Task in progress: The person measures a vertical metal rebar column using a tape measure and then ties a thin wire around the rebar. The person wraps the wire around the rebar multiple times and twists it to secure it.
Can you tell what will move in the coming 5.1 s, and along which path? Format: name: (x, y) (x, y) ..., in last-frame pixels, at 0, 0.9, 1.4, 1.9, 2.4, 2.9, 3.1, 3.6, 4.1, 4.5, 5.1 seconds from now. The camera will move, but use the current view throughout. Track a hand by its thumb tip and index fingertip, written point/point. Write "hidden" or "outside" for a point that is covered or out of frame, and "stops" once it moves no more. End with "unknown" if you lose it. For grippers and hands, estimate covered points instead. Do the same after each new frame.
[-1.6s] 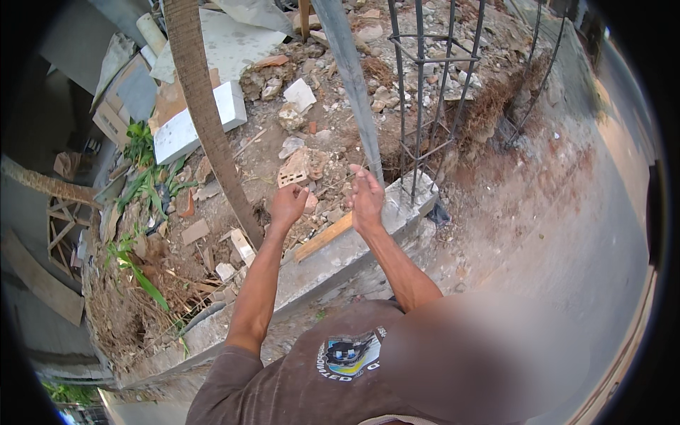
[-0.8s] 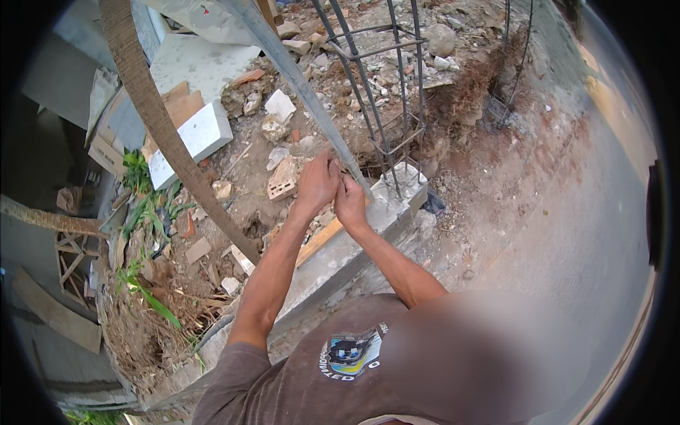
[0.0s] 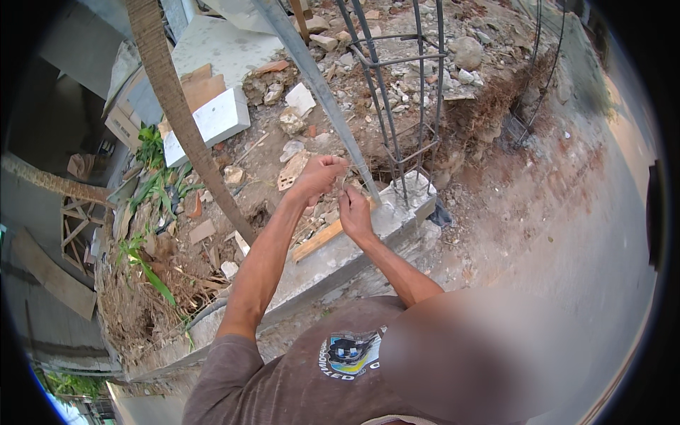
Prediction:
thin pale string: (345, 178) (345, 183) (350, 186) (345, 183) (352, 181) (359, 180) (355, 186) (350, 191) (347, 192) (346, 186) (347, 174)
left hand: (345, 166)/(345, 167) (349, 165)/(343, 171) (345, 167)/(348, 168) (338, 159)/(336, 159) (337, 153)/(335, 153) (341, 168)/(344, 173) (344, 171)/(346, 182) (339, 177)/(344, 183) (335, 199)/(334, 201) (350, 178)/(347, 180) (345, 177)/(341, 181)
right hand: (342, 193)/(340, 189) (341, 194)/(338, 193) (346, 194)/(341, 194) (348, 194)/(345, 196) (358, 192)/(354, 195) (365, 194)/(358, 191) (360, 202)/(353, 200) (354, 202)/(348, 201) (349, 201)/(345, 202) (344, 202)/(342, 204) (351, 171)/(350, 169)

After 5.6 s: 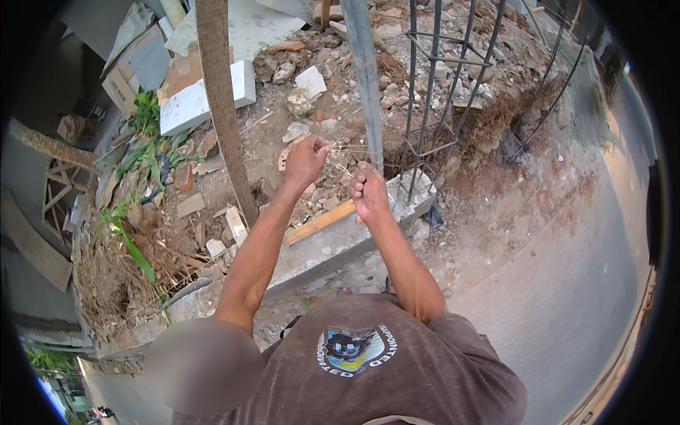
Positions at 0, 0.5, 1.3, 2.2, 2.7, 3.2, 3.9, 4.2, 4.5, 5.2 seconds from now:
thin pale string: (342, 161) (344, 188) (338, 186) (346, 184) (349, 186) (348, 189) (356, 186) (347, 198) (334, 212) (358, 168)
left hand: (327, 150)/(322, 149) (322, 202)/(315, 203) (331, 190)/(324, 190) (337, 171)/(342, 175) (346, 181)/(347, 182) (342, 188)/(335, 190) (343, 166)/(347, 173) (348, 171)/(352, 171) (347, 173)/(351, 174) (351, 172)/(347, 179)
right hand: (362, 164)/(361, 164) (362, 177)/(358, 173) (346, 188)/(345, 189) (346, 202)/(342, 200) (344, 201)/(343, 200) (347, 202)/(344, 199) (351, 209)/(350, 208) (337, 231)/(337, 229) (318, 264)/(321, 262) (375, 176)/(373, 171)

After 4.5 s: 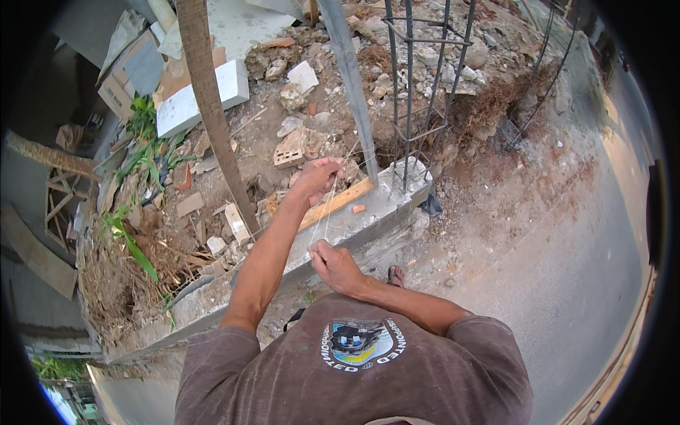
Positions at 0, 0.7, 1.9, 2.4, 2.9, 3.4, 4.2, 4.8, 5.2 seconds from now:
thin pale string: (328, 202) (351, 158) (354, 154) (354, 157) (352, 156) (352, 160) (351, 153) (358, 153) (358, 144)
left hand: (340, 163)/(344, 164) (343, 162)/(340, 169) (355, 147)/(355, 152) (354, 146)/(353, 150) (353, 146)/(352, 151) (350, 145)/(349, 148) (347, 137)/(346, 131) (350, 146)/(348, 149) (346, 135)/(349, 137)
right hand: (314, 254)/(317, 253) (368, 165)/(366, 160) (347, 165)/(347, 164) (345, 165)/(345, 164) (345, 165)/(344, 166) (347, 166)/(346, 169) (353, 166)/(353, 169) (370, 160)/(369, 163) (375, 149)/(376, 150)

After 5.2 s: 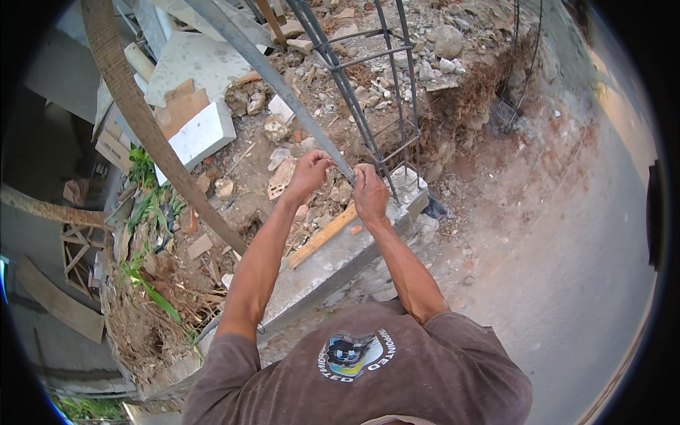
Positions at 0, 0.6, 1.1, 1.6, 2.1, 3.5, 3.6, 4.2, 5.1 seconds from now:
thin pale string: (341, 168) (345, 169) (350, 167) (354, 180) (343, 171) (343, 184) (344, 184) (338, 188) (339, 188)
left hand: (328, 161)/(332, 162) (344, 155)/(350, 163) (345, 153)/(349, 156) (345, 153)/(348, 153) (335, 161)/(337, 162) (337, 167)/(334, 175) (338, 168)/(335, 177) (329, 179)/(328, 176) (337, 170)/(336, 179)
right hand: (359, 171)/(360, 171) (364, 161)/(367, 163) (365, 159)/(368, 161) (370, 169)/(372, 162) (347, 183)/(345, 178) (344, 202)/(344, 206) (343, 202)/(342, 207) (340, 207)/(342, 213) (338, 206)/(339, 211)

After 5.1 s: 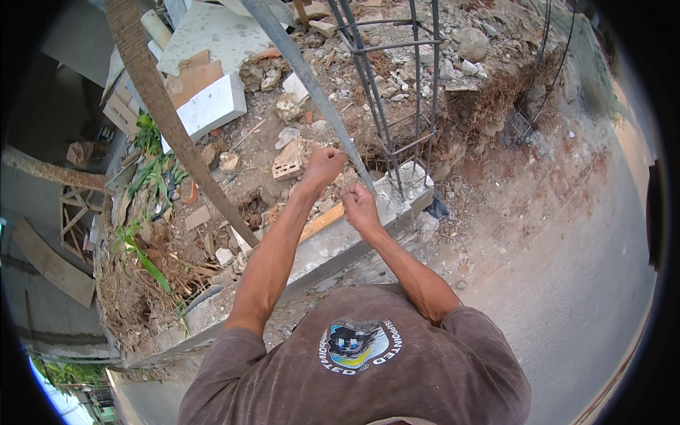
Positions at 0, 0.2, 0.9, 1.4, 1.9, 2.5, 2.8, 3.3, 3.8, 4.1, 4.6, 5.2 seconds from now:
thin pale string: (345, 174) (346, 175) (351, 178) (348, 173) (352, 174) (351, 169) (348, 169) (349, 169) (347, 168) (347, 170) (353, 200) (360, 175)
left hand: (346, 156)/(344, 165) (344, 160)/(343, 166) (345, 162)/(345, 162) (339, 153)/(340, 148) (343, 159)/(341, 155) (342, 166)/(343, 160) (342, 164)/(342, 160) (344, 162)/(340, 156) (329, 151)/(330, 149) (325, 165)/(331, 159) (350, 227)/(350, 222) (359, 160)/(360, 168)
right hand: (342, 192)/(342, 198) (344, 193)/(344, 198) (349, 191)/(349, 197) (347, 191)/(347, 196) (350, 189)/(350, 193) (349, 187)/(347, 191) (347, 187)/(345, 191) (351, 189)/(348, 193) (354, 188)/(354, 178) (353, 186)/(353, 180) (362, 185)/(355, 183) (362, 183)/(358, 182)

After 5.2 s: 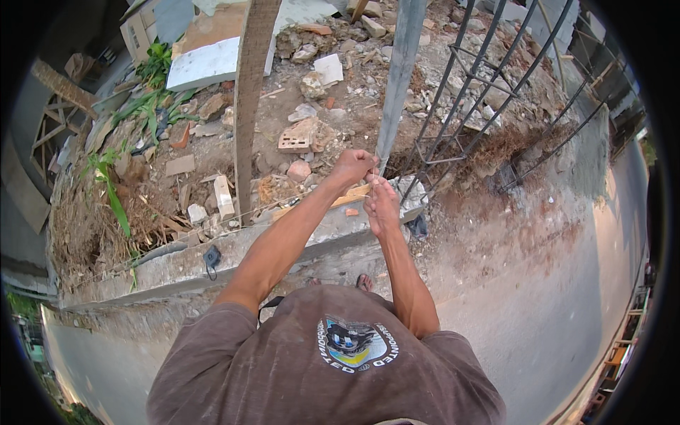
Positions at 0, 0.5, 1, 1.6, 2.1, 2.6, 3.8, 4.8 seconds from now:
thin pale string: (374, 172) (376, 155) (375, 154) (369, 165) (371, 157) (379, 161) (389, 165) (383, 170)
left hand: (377, 158)/(375, 165) (361, 140)/(356, 145) (366, 136)/(363, 139) (359, 140)/(357, 142) (358, 146)/(357, 153) (367, 157)/(365, 162) (389, 164)/(390, 170) (378, 158)/(374, 160)
right hand: (375, 180)/(370, 177) (400, 172)/(392, 164) (390, 166)/(386, 157) (382, 167)/(380, 163) (383, 166)/(380, 170) (399, 162)/(393, 166) (396, 163)/(401, 161) (392, 169)/(388, 168)

